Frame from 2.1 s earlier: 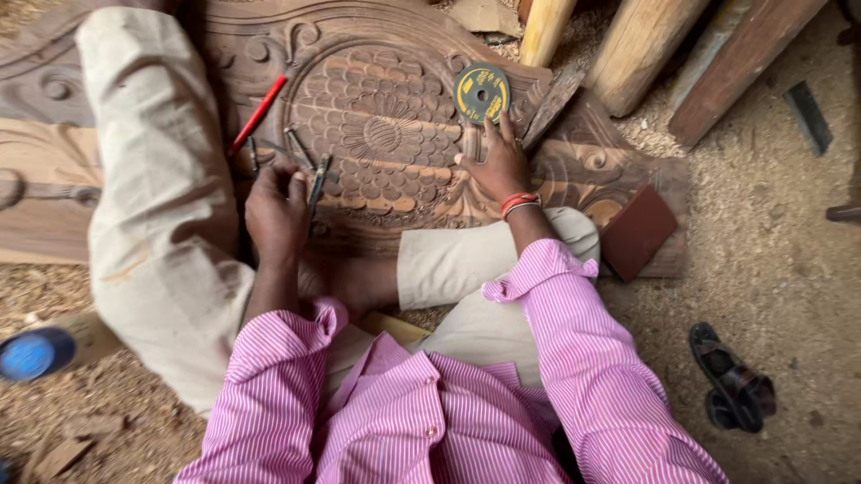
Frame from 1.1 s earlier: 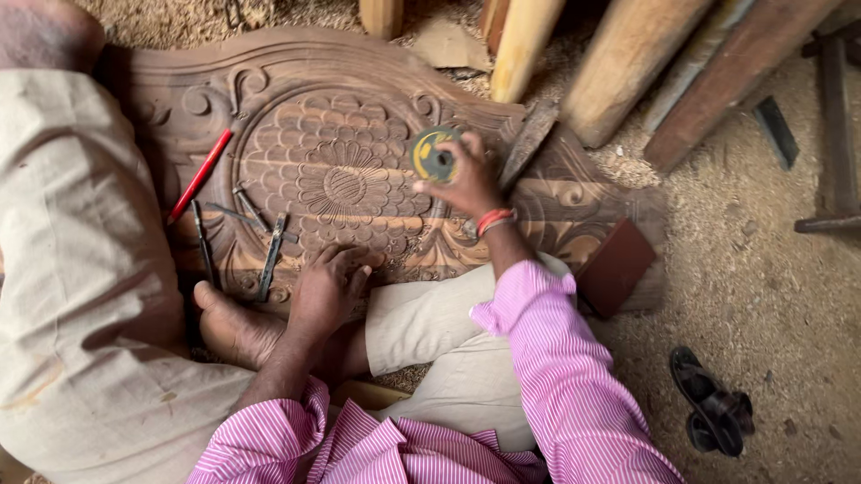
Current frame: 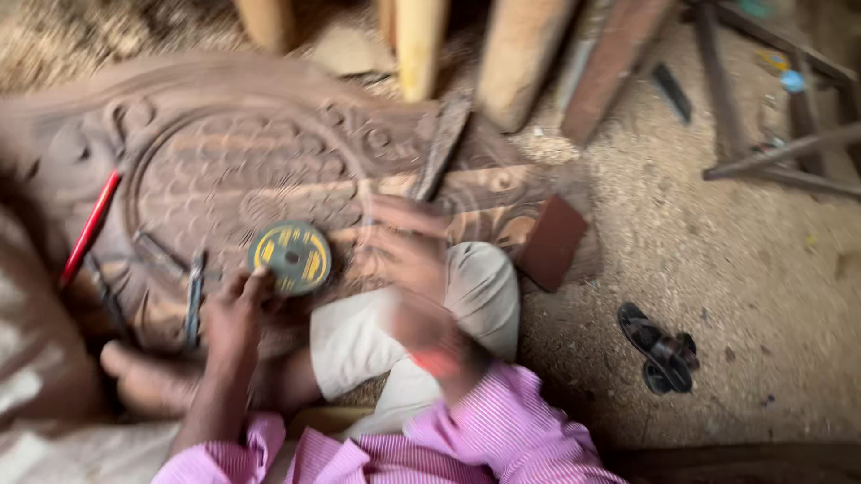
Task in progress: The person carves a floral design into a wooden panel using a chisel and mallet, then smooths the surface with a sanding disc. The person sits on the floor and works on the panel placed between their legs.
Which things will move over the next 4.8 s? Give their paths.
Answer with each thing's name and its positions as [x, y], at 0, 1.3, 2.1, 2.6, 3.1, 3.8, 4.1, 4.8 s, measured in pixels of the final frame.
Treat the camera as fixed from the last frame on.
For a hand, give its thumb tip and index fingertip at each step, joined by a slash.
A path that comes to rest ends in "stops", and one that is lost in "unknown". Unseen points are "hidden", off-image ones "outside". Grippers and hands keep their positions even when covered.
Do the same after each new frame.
green and yellow sanding disc: [291, 258] [294, 279] [306, 247] [310, 238] [308, 242] [307, 235] [299, 259] [281, 224]
left hand: [259, 274]/[269, 277] [280, 285]/[289, 278] [293, 270]/[286, 251] [300, 258]/[288, 239] [286, 266]/[287, 243] [292, 258]/[292, 240] [298, 310]/[284, 290] [279, 306]/[253, 271]
right hand: [269, 307]/[270, 251] [287, 344]/[261, 274] [310, 284]/[294, 255] [309, 273]/[300, 246] [306, 271]/[304, 242] [303, 266]/[304, 237] [282, 297]/[297, 257] [287, 265]/[267, 233]

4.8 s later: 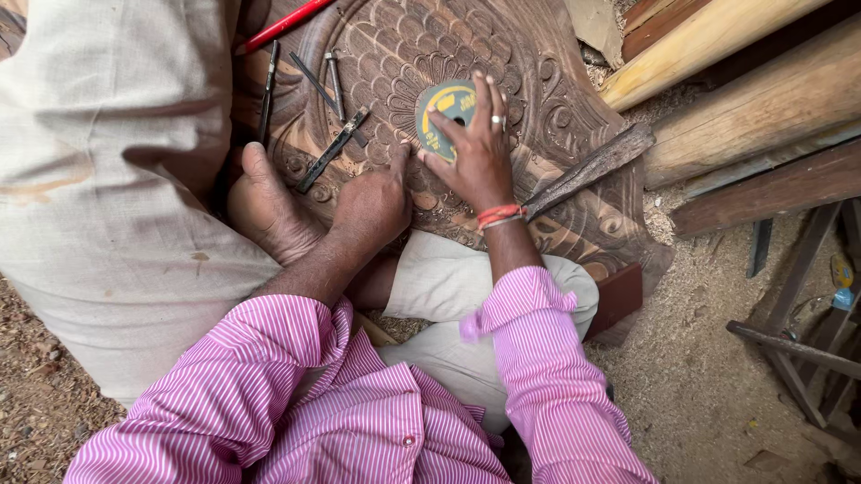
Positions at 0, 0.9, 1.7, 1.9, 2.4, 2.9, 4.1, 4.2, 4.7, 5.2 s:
green and yellow sanding disc: [453, 121] [448, 99] [446, 111] [466, 132] [461, 149] [492, 128] [477, 94] [478, 95] [472, 124] [455, 101]
left hand: [398, 190]/[398, 141] [404, 187]/[406, 139] [397, 155]/[392, 119] [403, 158]/[395, 116] [413, 169]/[401, 117] [407, 164]/[404, 117] [413, 163]/[408, 114] stops
right hand: [424, 158]/[434, 118] [441, 145]/[427, 104] [437, 159]/[425, 123] [456, 177]/[440, 139] [443, 169]/[454, 131] [489, 155]/[494, 149] [486, 112]/[497, 98] [483, 105]/[487, 91] [480, 142]/[472, 131] [468, 135]/[460, 115]

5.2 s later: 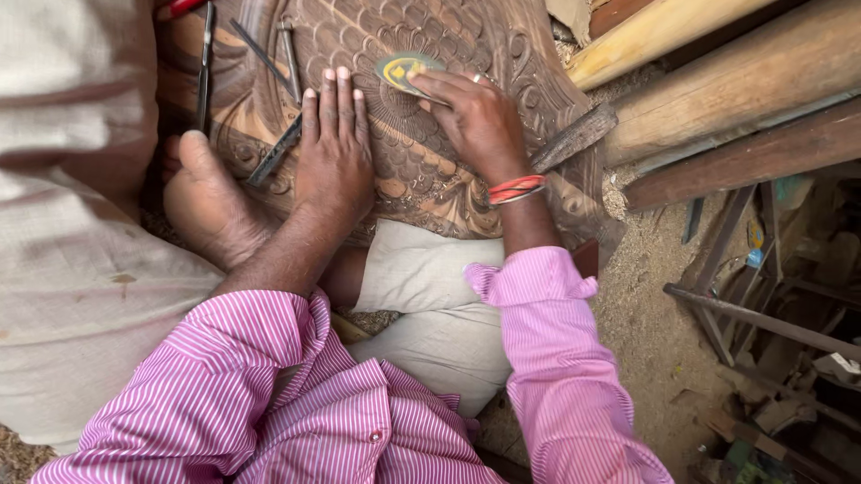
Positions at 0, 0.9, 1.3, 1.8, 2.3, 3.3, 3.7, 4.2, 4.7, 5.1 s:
green and yellow sanding disc: [410, 74] [424, 96] [427, 155] [408, 175] [432, 173] [502, 141] [502, 141] [504, 141] [532, 75] outside
left hand: [364, 149]/[360, 87] [355, 146]/[353, 85] [356, 149]/[356, 89] [355, 150]/[353, 90] [363, 149]/[356, 97] [389, 166]/[381, 80] [374, 136]/[372, 60] [382, 159]/[369, 69] [376, 88]/[376, 58] [375, 101]/[363, 42]
right hand: [426, 112]/[416, 89] [431, 116]/[420, 86] [441, 183]/[422, 151] [381, 234]/[395, 155] [401, 202]/[426, 148] [402, 169]/[423, 121] [395, 157]/[390, 150] [470, 164]/[500, 129] [590, 58]/[590, 67] [565, 34]/[571, 34]

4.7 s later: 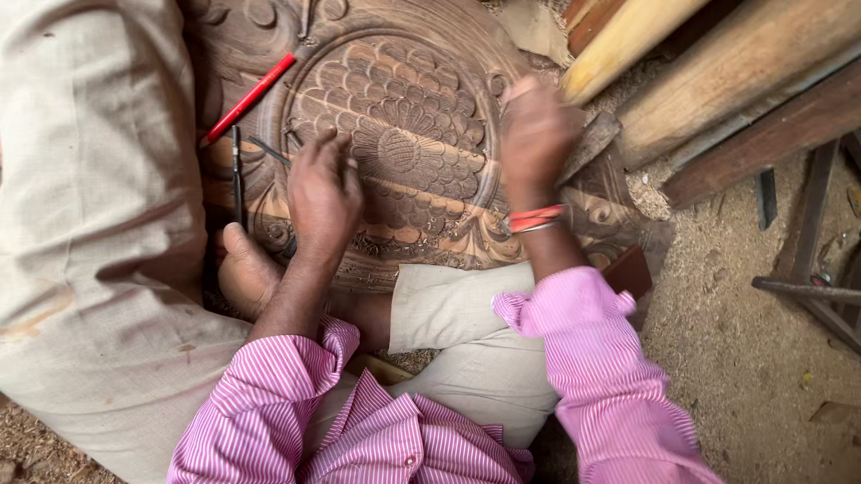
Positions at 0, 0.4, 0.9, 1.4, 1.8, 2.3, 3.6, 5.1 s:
green and yellow sanding disc: [487, 111] [485, 43] [394, 135] [381, 141] [375, 170] [402, 193] [379, 131] [449, 142]
left hand: [348, 162]/[344, 139] [353, 172]/[331, 130] [334, 170]/[327, 135] [314, 160]/[311, 115] [314, 156]/[321, 124] [361, 188]/[352, 159] [360, 207]/[343, 169] [363, 210]/[347, 176]
right hand: [525, 85]/[530, 92] [497, 73]/[504, 70] [423, 145]/[437, 147] [422, 153]/[421, 154] [419, 181]/[416, 184] [432, 219]/[412, 182] [400, 128]/[404, 114] [443, 154]/[457, 140]

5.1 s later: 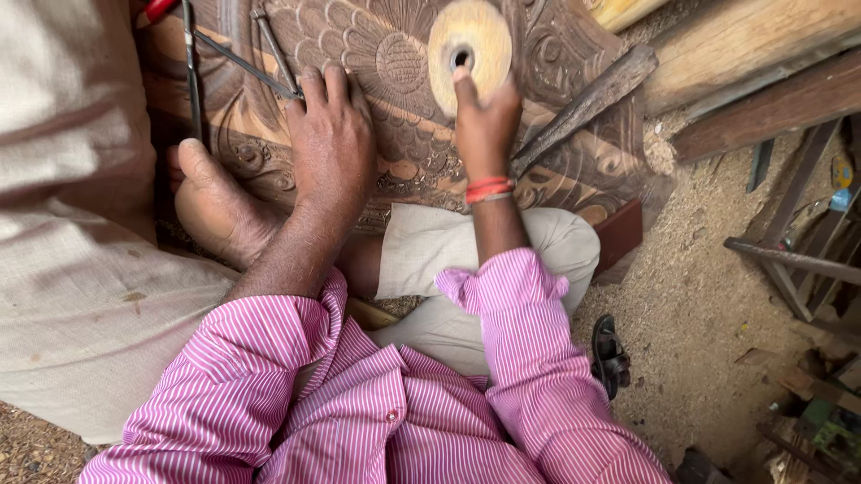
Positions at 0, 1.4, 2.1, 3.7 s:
green and yellow sanding disc: [468, 58] [419, 59] [416, 67] [432, 133]
left hand: [352, 131]/[336, 83] [360, 129]/[342, 94] [358, 128]/[342, 89] [405, 119]/[397, 118]
right hand: [459, 72]/[477, 56] [410, 69]/[422, 54] [415, 87]/[431, 74] [480, 151]/[456, 121]

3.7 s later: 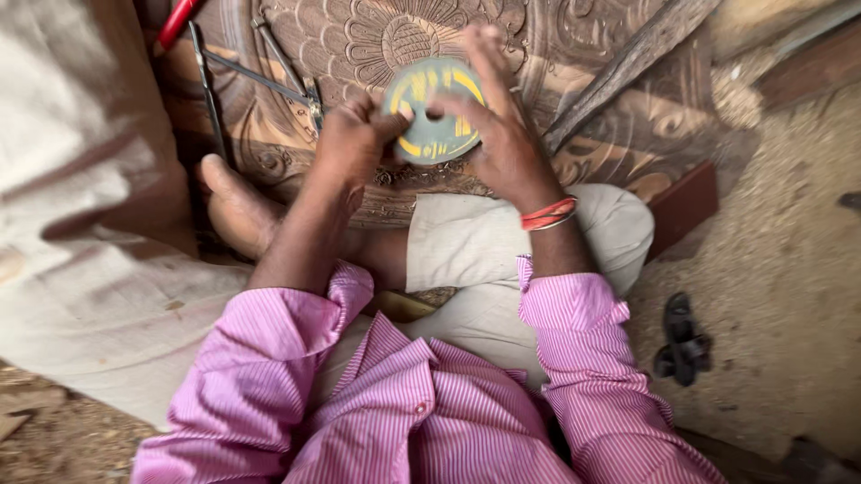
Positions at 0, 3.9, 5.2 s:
green and yellow sanding disc: [435, 110] [397, 105] [431, 56]
left hand: [406, 101]/[402, 101] [391, 132]/[386, 110] [362, 81]/[318, 31]

